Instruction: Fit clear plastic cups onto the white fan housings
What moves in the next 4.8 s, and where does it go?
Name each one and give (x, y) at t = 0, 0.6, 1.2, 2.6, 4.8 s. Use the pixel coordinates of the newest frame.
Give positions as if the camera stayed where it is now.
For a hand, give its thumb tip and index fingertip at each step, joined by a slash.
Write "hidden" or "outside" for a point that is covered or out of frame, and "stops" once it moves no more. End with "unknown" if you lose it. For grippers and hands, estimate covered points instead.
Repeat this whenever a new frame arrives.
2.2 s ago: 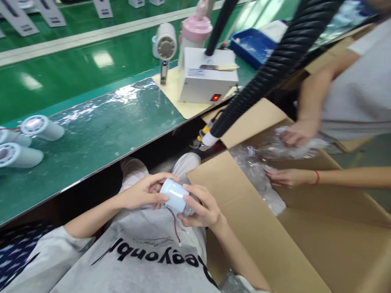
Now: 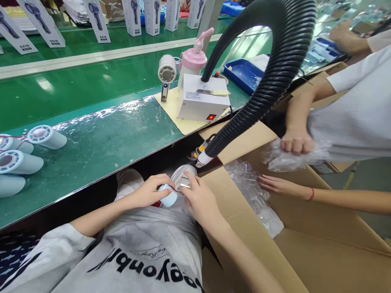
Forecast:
white fan housing: (167, 195) (159, 197) (153, 205) (159, 207) hidden
clear plastic cup: (184, 186) (167, 197) (165, 205) (165, 208) hidden
left hand: (173, 192)/(174, 191) (169, 211)/(176, 184) (164, 221)/(176, 186) (164, 220)/(175, 189) unknown
right hand: (187, 194)/(175, 189) (179, 196)/(179, 200) (174, 215)/(175, 194) (182, 197)/(176, 201) (242, 186)/(245, 185)

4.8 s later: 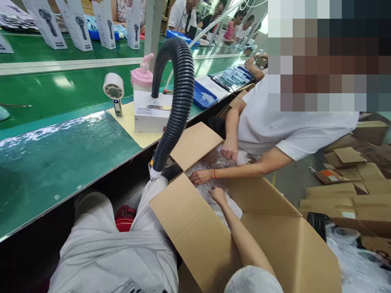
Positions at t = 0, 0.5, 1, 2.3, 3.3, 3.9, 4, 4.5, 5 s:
white fan housing: hidden outside (19, 240) (97, 233) (95, 242) (76, 231) (84, 231) (86, 242) (92, 245)
clear plastic cup: hidden hidden (152, 219) (129, 220) (125, 229) (158, 229) (162, 233) (151, 227) (138, 218)

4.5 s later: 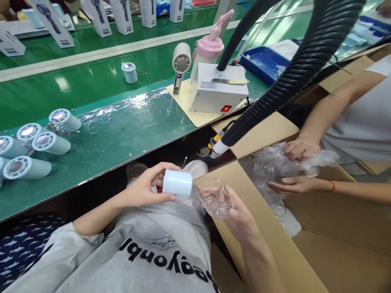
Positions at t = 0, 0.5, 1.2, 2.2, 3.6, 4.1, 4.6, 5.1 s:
white fan housing: (178, 182) (168, 191) (176, 188) (176, 191) (176, 188) (185, 182) (177, 175) (185, 170)
clear plastic cup: (213, 196) (194, 187) (186, 187) (185, 191) (181, 189) (191, 185) hidden hidden
left hand: (177, 200)/(180, 172) (174, 178)/(176, 187) (179, 204)/(187, 179) (173, 211)/(188, 178) (176, 203)/(183, 175) (180, 197)/(187, 169) (181, 164)/(180, 172) (186, 163)/(191, 165)
right hand: (228, 207)/(221, 205) (191, 194)/(181, 179) (189, 180)/(191, 191) (184, 202)/(184, 181) (183, 205)/(186, 181) (186, 196)/(194, 180) unknown

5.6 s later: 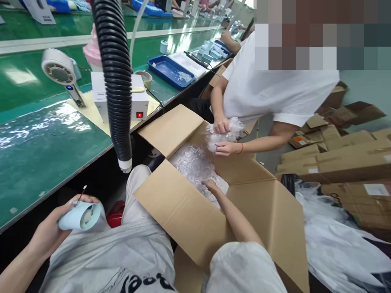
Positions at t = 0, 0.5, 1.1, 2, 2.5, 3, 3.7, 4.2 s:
white fan housing: (80, 216) (96, 216) (93, 220) (89, 232) (88, 234) (88, 238) (93, 238) (94, 229)
clear plastic cup: hidden (178, 198) (105, 215) (105, 225) (103, 228) (100, 233) (104, 234) (102, 226)
left hand: (85, 195)/(91, 202) (104, 194)/(110, 204) (101, 238)/(106, 205) (88, 257)/(97, 207) (86, 260)/(97, 212) (86, 266)/(92, 215) (87, 262)/(97, 222) (87, 253)/(102, 209)
right hand: (200, 174)/(202, 175) (184, 200)/(170, 191) (100, 212)/(109, 220) (100, 240)/(103, 214) (98, 226)/(107, 213) (96, 235)/(105, 217) (103, 207)/(104, 238) (109, 239)/(97, 227)

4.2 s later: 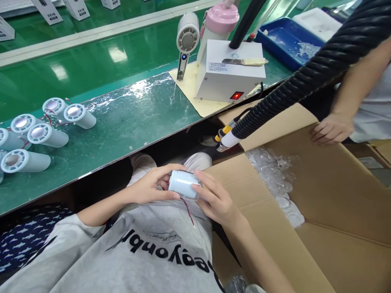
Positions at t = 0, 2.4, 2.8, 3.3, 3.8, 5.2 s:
white fan housing: (184, 184) (86, 66) stops
white fan housing: (80, 116) (112, 142) (168, 174) (179, 177) (178, 182) (183, 185)
clear plastic cup: (190, 186) (88, 69) stops
clear plastic cup: hidden hidden (190, 171) (192, 177) (191, 183) (191, 187)
left hand: (183, 200)/(189, 171) (128, 126)/(136, 138) (178, 173)/(178, 170) (182, 194)/(188, 167) (181, 199)/(191, 166) (177, 206)/(194, 173)

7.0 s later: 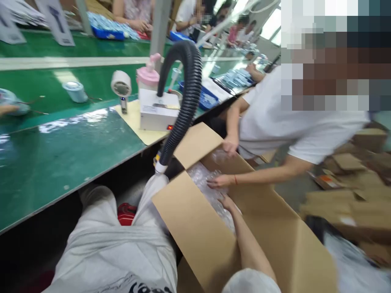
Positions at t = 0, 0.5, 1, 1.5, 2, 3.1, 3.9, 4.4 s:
white fan housing: hidden outside (33, 180) (118, 207) (130, 209) (128, 217) (131, 212) (156, 184)
clear plastic cup: hidden hidden (170, 206) (134, 209) (135, 209) (134, 217) (134, 213) (159, 188)

